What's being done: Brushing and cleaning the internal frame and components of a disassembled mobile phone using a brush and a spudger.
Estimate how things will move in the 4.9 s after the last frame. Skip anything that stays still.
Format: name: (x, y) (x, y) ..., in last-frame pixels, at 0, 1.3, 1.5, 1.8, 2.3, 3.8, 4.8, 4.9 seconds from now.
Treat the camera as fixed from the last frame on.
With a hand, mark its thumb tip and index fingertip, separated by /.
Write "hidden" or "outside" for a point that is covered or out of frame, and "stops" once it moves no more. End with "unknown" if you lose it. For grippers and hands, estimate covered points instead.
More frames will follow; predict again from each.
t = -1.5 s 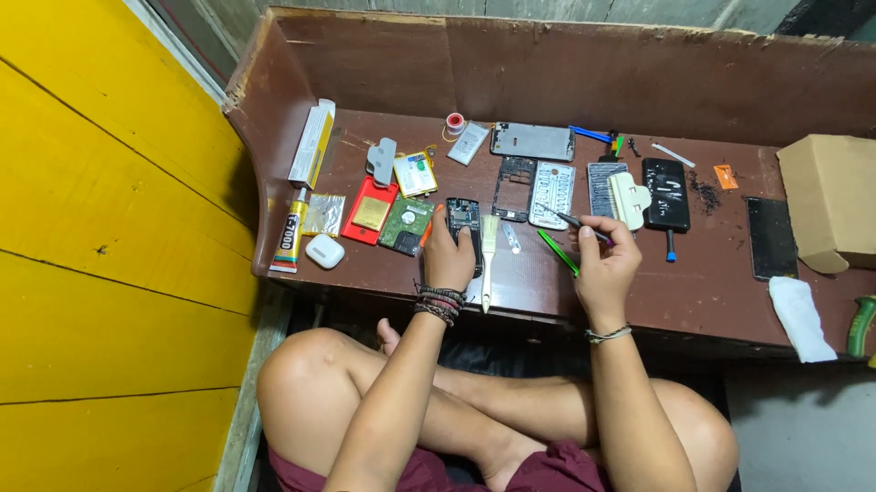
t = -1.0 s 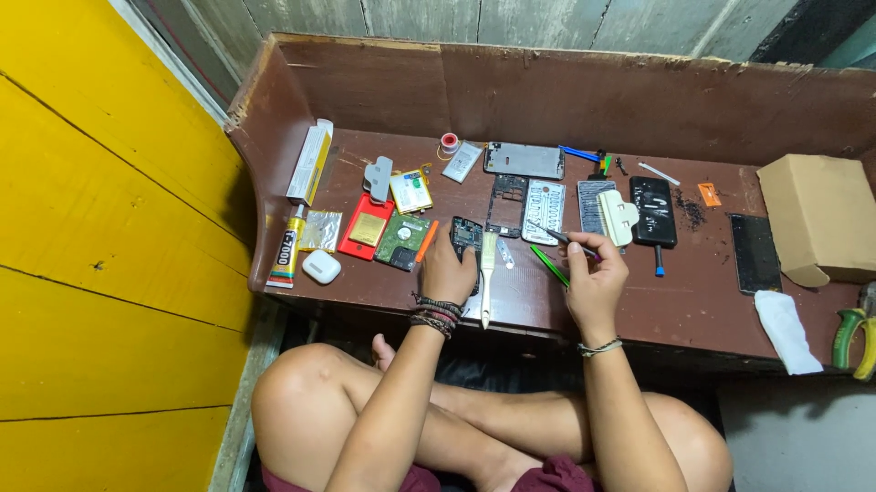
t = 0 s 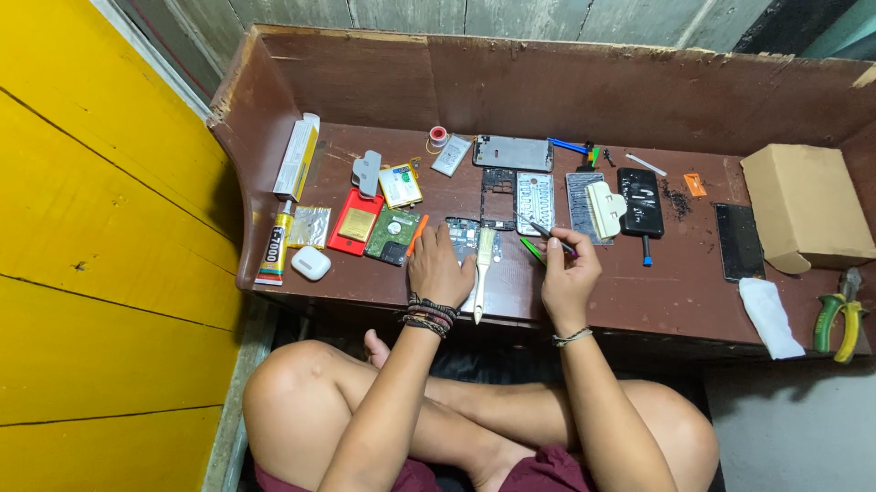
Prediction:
black opened phone with exposed circuit board: (464, 246) (464, 246) (464, 246) (464, 246) (464, 246) (464, 246) (464, 264) (464, 265)
thin dark pry tool with purple handle: (549, 235) (536, 251) (551, 246) (592, 224) (596, 224) (594, 223) (571, 228) (571, 228)
left hand: (472, 259)/(443, 227) (483, 240)/(486, 240) (480, 240)/(482, 240) (486, 236)/(484, 237) (519, 194)/(518, 197) (488, 245)/(464, 221) (482, 255)/(458, 229) (481, 255)/(457, 229)
right hand: (555, 239)/(553, 231) (539, 248)/(537, 239) (552, 243)/(548, 236) (592, 233)/(583, 222) (582, 236)/(585, 221) (582, 235)/(584, 224) (563, 241)/(563, 232) (561, 241)/(562, 232)

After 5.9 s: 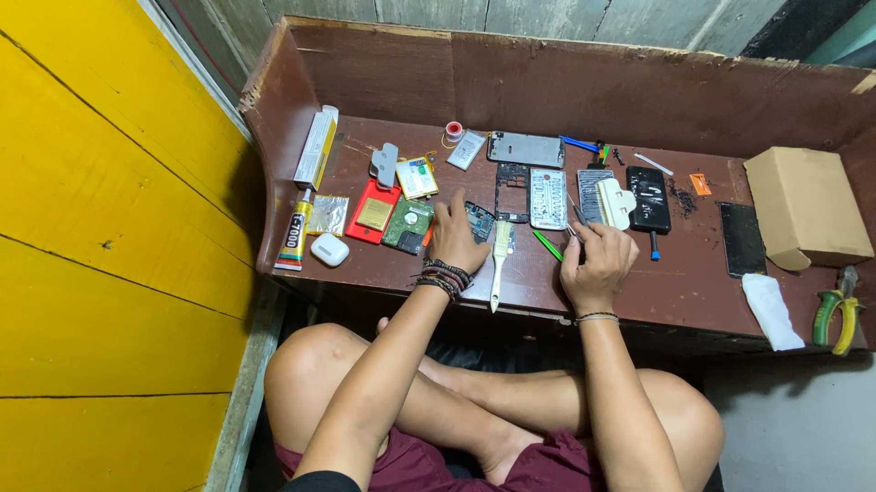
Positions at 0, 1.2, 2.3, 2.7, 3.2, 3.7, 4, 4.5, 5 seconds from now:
thin dark pry tool with purple handle: (579, 217) (518, 214) (498, 225) (496, 224) (499, 223) (502, 225) (499, 224) (499, 225) (509, 225)
left hand: (479, 245)/(458, 191) (466, 210)/(476, 182) (450, 196)/(482, 167) (451, 196)/(483, 167) (457, 198)/(487, 171) (459, 198)/(488, 173) (460, 199)/(489, 175) (457, 199)/(487, 170) (464, 204)/(488, 175)
right hand: (572, 233)/(573, 224) (521, 226)/(516, 211) (498, 226)/(488, 215) (499, 226)/(489, 217) (501, 225)/(491, 217) (498, 222)/(494, 218) (498, 223)/(493, 220) (499, 224)/(492, 221) (511, 214)/(502, 219)

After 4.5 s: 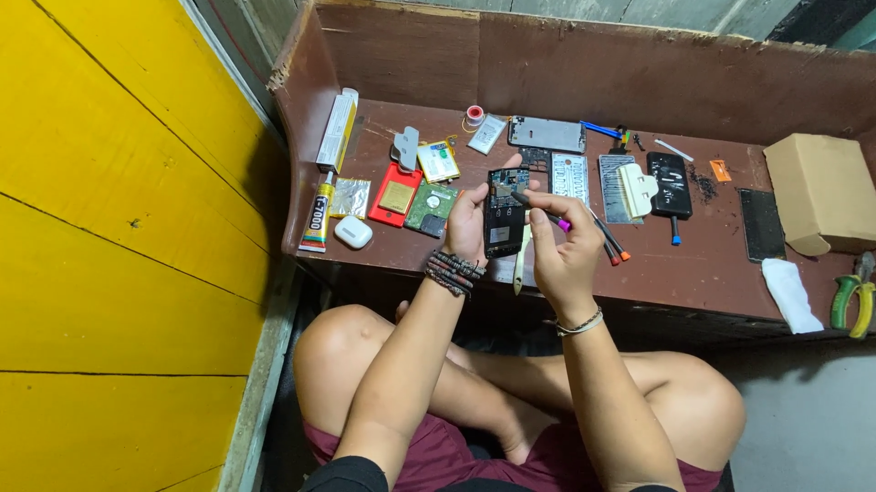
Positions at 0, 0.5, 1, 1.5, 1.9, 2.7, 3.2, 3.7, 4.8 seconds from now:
right hand: (536, 206)/(529, 202) (548, 195)/(538, 201) (563, 189)/(553, 188) (553, 190)/(558, 182) (552, 192)/(553, 188) (557, 190)/(551, 188) (554, 197)/(550, 187) (554, 199)/(556, 178) (546, 204)/(549, 194)

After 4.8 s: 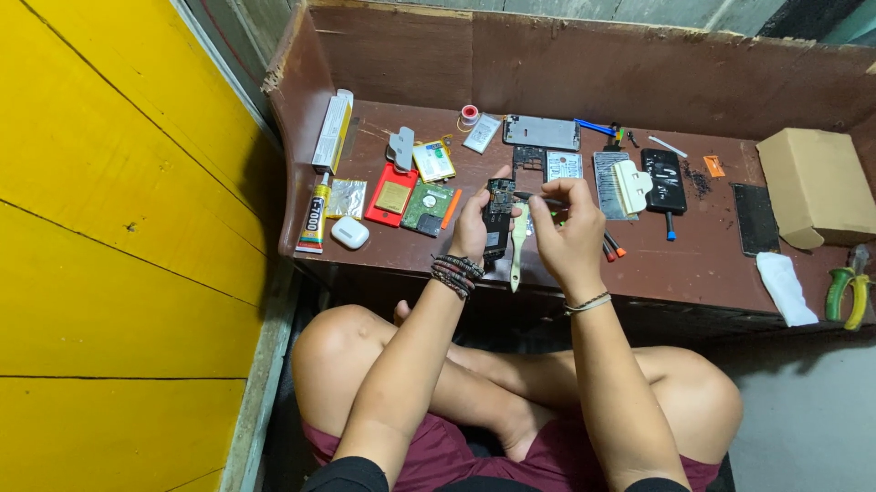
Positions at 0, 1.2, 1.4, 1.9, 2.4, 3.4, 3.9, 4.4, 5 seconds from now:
thin dark pry tool with purple handle: (542, 198) (544, 204) (539, 203) (541, 204) (544, 205) (550, 225) (553, 228) (549, 224) (544, 227)
left hand: (485, 192)/(503, 167) (488, 196)/(506, 174) (488, 196)/(506, 174) (488, 196)/(506, 174) (489, 195)/(507, 172) (491, 211)/(472, 183) (493, 215)/(472, 190) (496, 214)/(485, 186) (511, 211)/(509, 208)
right hand: (540, 199)/(543, 190) (543, 205)/(543, 193) (546, 200)/(541, 195) (548, 201)/(545, 193) (551, 200)/(548, 192) (550, 231)/(545, 220) stops

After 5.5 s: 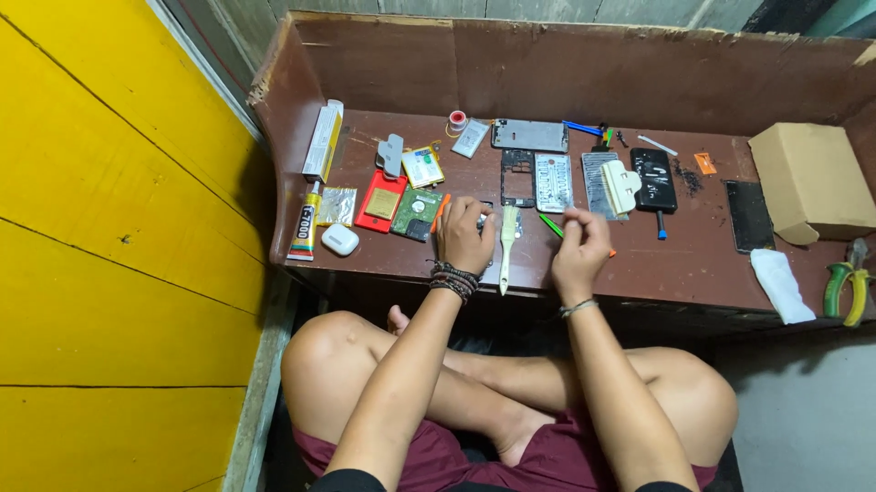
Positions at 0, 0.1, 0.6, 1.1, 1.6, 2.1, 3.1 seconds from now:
thin dark pry tool with purple handle: (575, 223) (588, 205) (591, 190) (593, 185) (595, 184) (575, 190) (542, 192)
left hand: (494, 216)/(490, 217) (495, 215)/(491, 218) (518, 191)/(513, 191) (539, 166)/(532, 167) (529, 158)/(527, 158) (493, 254)/(487, 197) (482, 241)/(471, 179)
right hand: (573, 221)/(562, 212) (585, 208)/(576, 194) (564, 210)/(582, 185) (566, 210)/(584, 185) (567, 209)/(584, 185) (553, 217)/(565, 192) (527, 217)/(534, 195)

